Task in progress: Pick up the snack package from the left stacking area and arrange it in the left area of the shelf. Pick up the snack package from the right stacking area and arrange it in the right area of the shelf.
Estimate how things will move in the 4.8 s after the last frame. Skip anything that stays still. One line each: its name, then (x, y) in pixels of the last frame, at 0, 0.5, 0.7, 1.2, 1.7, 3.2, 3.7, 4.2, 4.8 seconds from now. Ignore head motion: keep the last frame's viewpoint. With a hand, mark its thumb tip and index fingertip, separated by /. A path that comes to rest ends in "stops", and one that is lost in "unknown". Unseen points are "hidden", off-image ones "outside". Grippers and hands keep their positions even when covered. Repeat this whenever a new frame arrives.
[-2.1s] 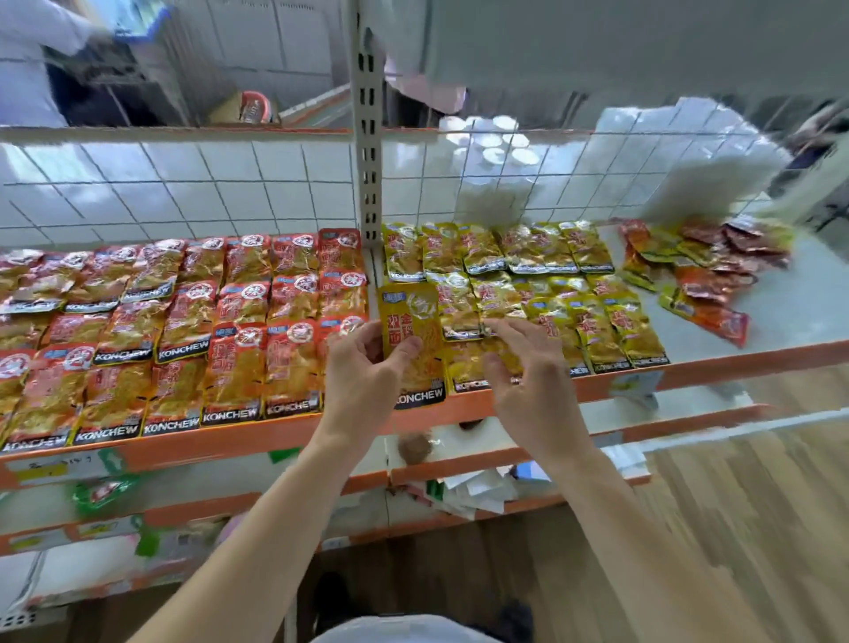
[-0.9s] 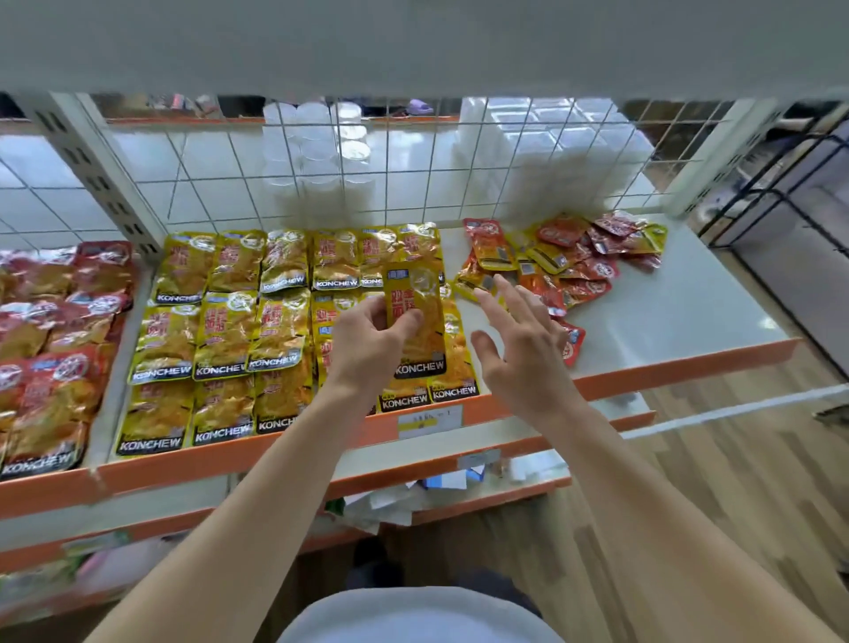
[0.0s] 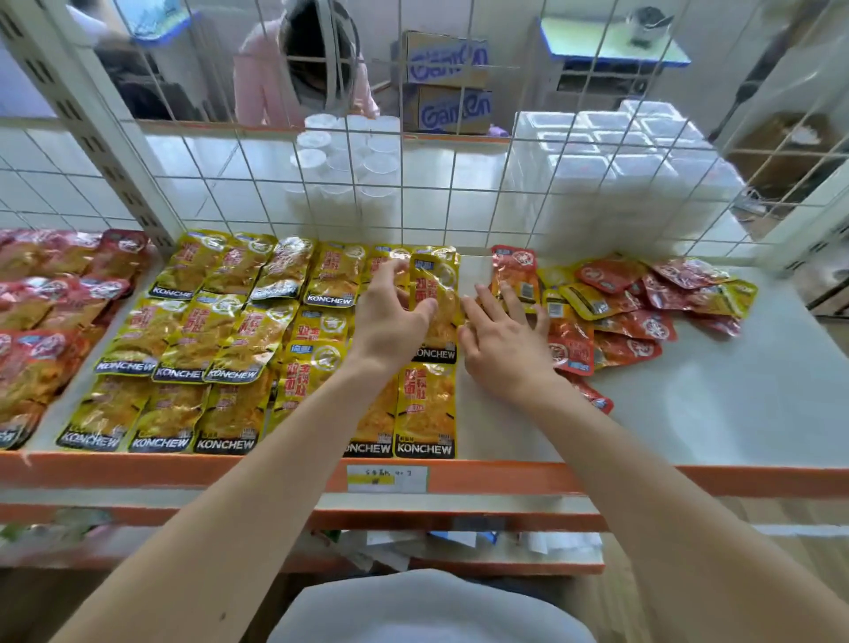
yellow snack packet: (435, 312) (479, 295) (487, 284) (483, 273) stops
red snack packet: hidden hidden hidden hidden hidden (685, 324) (613, 294) (583, 314) (569, 298)
yellow snack packet: hidden hidden hidden hidden hidden (635, 281) (635, 281) (624, 273) (668, 252)
left hand: (433, 294)/(406, 256) (479, 268)/(475, 252) (486, 263)/(479, 259) (502, 300)/(498, 280) (525, 300)/(522, 274) (678, 337)/(655, 333) (581, 322)/(576, 316) (563, 348)/(550, 330) (553, 344)/(555, 301)
right hand: (464, 325)/(462, 296) (520, 333)/(514, 302) (526, 336)/(517, 306) (530, 339)/(518, 307) (543, 354)/(526, 325) (697, 387)/(710, 352) (645, 311)/(634, 271) (616, 306)/(617, 305) (683, 247)/(687, 252)

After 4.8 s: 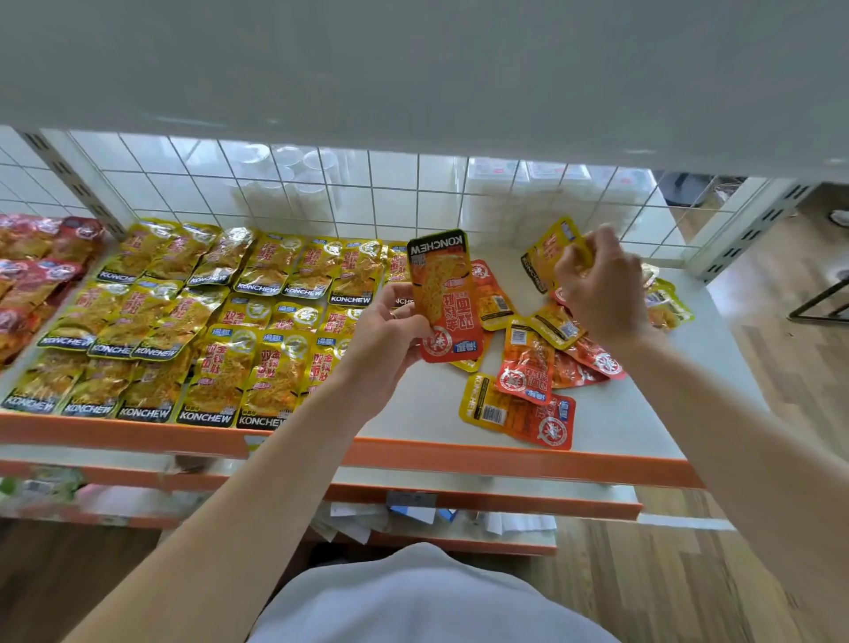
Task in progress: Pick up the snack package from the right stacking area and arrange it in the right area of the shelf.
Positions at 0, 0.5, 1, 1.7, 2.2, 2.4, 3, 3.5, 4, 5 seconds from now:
red snack packet: (446, 296) (454, 339) (387, 380) (267, 369) (291, 332) (294, 333) (277, 346) (34, 382) outside outside
yellow snack packet: (554, 255) (555, 350) (484, 350) (385, 355) (395, 324) (393, 327) (393, 327) (393, 327) (393, 327) hidden
left hand: (431, 337)/(431, 298) (464, 362)/(439, 310) (378, 380)/(344, 314) (295, 339)/(293, 332) (321, 303)/(320, 301) (320, 308)/(321, 305) (292, 328)/(303, 318) (104, 362)/(100, 351) outside outside
right hand: (570, 250)/(574, 255) (547, 344)/(545, 322) (482, 346)/(480, 327) (388, 350)/(389, 340) (395, 315)/(409, 316) (391, 332)/(417, 301) (360, 349)/(368, 310) (155, 381)/(175, 321) outside outside

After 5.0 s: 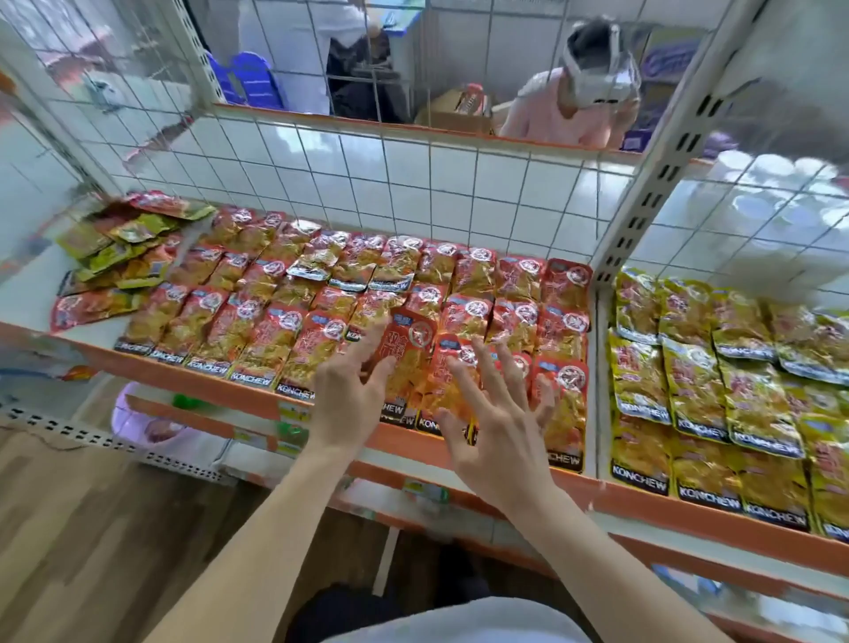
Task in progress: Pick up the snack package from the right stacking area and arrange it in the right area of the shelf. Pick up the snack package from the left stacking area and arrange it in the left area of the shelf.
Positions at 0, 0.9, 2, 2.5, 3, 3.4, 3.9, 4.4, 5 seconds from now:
red snack packet: (402, 363) (415, 358) (421, 374) stops
yellow snack packet: (85, 239) (85, 239) (85, 239) (85, 239) (85, 239) (85, 239) (81, 240) (71, 263) (6, 269)
left hand: (396, 358)/(387, 319) (407, 395)/(414, 355) (143, 370)/(120, 315) (65, 320)/(61, 284) (76, 316)/(106, 285) (33, 309)/(68, 293) (104, 284)/(95, 268) (70, 293)/(63, 285) outside
right hand: (437, 411)/(449, 358) (437, 394)/(454, 353) (210, 359)/(221, 291) (68, 310)/(79, 260) (80, 276)/(102, 245) (90, 264)/(100, 250) (138, 260)/(151, 242) (69, 311)/(101, 300) (73, 313)/(104, 293)

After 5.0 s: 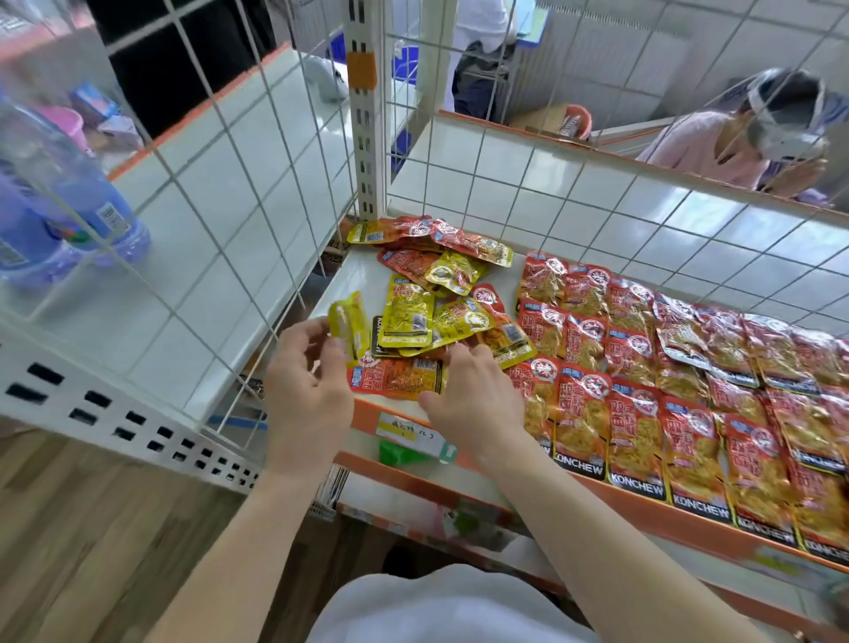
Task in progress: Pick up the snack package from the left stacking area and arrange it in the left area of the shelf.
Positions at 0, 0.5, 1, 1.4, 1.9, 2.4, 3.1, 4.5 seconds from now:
yellow snack packet: (349, 326) (347, 331) (396, 379) (488, 367) (560, 373) (677, 398) (759, 424) (699, 342)
red snack packet: (395, 377) (437, 375) (486, 373) (608, 401) (669, 409) (820, 431) outside (732, 341)
left hand: (334, 335)/(342, 323) (360, 394)/(352, 343) (351, 360)/(362, 357) (493, 387)/(483, 354) (584, 391)/(568, 373) (780, 430)/(658, 378) outside/(787, 416) (733, 330)/(684, 308)
right hand: (426, 390)/(449, 363) (434, 392)/(408, 362) (498, 395)/(481, 399) (612, 432)/(616, 399) (698, 424)/(684, 410) outside outside (744, 358)/(743, 323)

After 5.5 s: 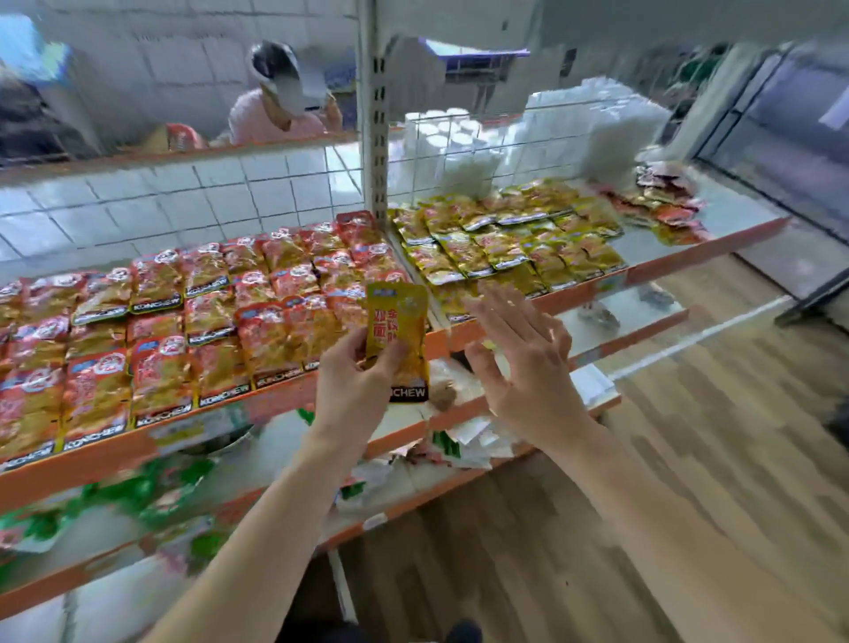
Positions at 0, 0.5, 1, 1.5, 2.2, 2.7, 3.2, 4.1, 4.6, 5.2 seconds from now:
yellow snack packet: (398, 341) (541, 337) (556, 300) (537, 250) (524, 244) (527, 239) (524, 241) (521, 239) (555, 230) (555, 230)
left hand: (409, 334)/(406, 330) (569, 332)/(546, 304) (555, 287)/(551, 266) (542, 238)/(541, 224) (535, 233)/(525, 220) (569, 254)/(543, 250) (557, 256)/(539, 247) (569, 275)/(536, 251) (577, 267)/(544, 248) (578, 266)/(543, 243)
right hand: (471, 342)/(463, 293) (643, 350)/(635, 295) (620, 289)/(605, 258) (585, 247)/(574, 221) (568, 232)/(547, 215) (565, 239)/(545, 223) (562, 233)/(543, 217) (552, 243)/(533, 228) (577, 247)/(561, 225) (583, 256)/(565, 234)

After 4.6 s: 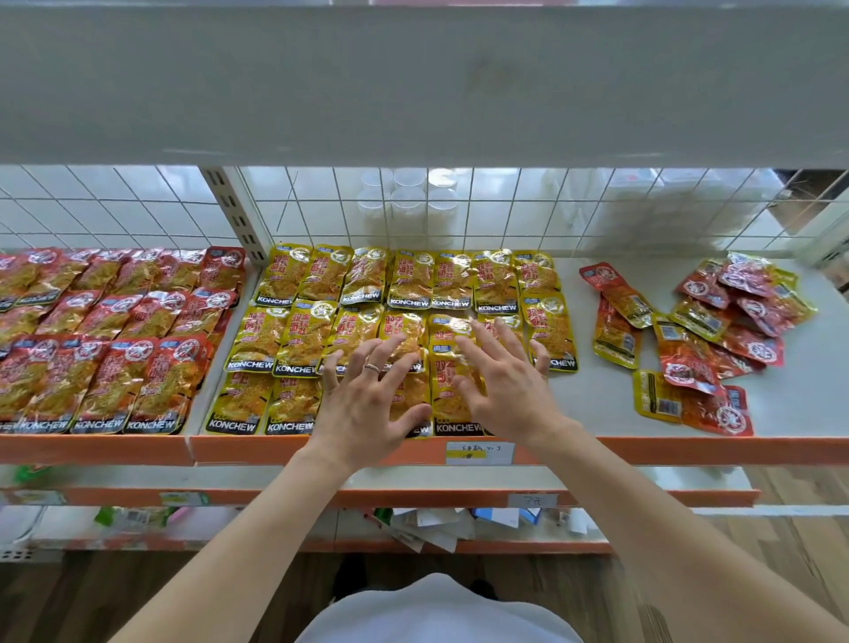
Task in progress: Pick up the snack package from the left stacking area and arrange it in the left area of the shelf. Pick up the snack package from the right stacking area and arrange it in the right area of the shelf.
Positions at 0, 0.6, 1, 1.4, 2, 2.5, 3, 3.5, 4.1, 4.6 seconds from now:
red snack packet: (682, 355) (682, 355) (682, 355) (682, 355) (682, 355) (682, 355) (682, 355) (682, 355) (726, 341) (706, 339)
red and yellow snack packet: (692, 404) (692, 404) (692, 404) (692, 404) (692, 404) (692, 404) (692, 404) (692, 404) (716, 393) (766, 356)
left hand: (429, 404)/(413, 357) (436, 403)/(417, 350) (480, 369)/(462, 328) (474, 376)/(463, 330) (468, 384)/(459, 345) (559, 371)/(543, 335) (701, 389)/(671, 350) (729, 398)/(683, 360) (725, 332)/(717, 343) (733, 358)/(677, 329)
right hand: (454, 373)/(454, 332) (459, 387)/(461, 344) (482, 374)/(487, 333) (493, 374)/(487, 338) (492, 376)/(486, 339) (597, 369)/(584, 322) (758, 380)/(744, 333) (767, 388)/(760, 368) (762, 393)/(782, 397) (798, 343)/(779, 329)

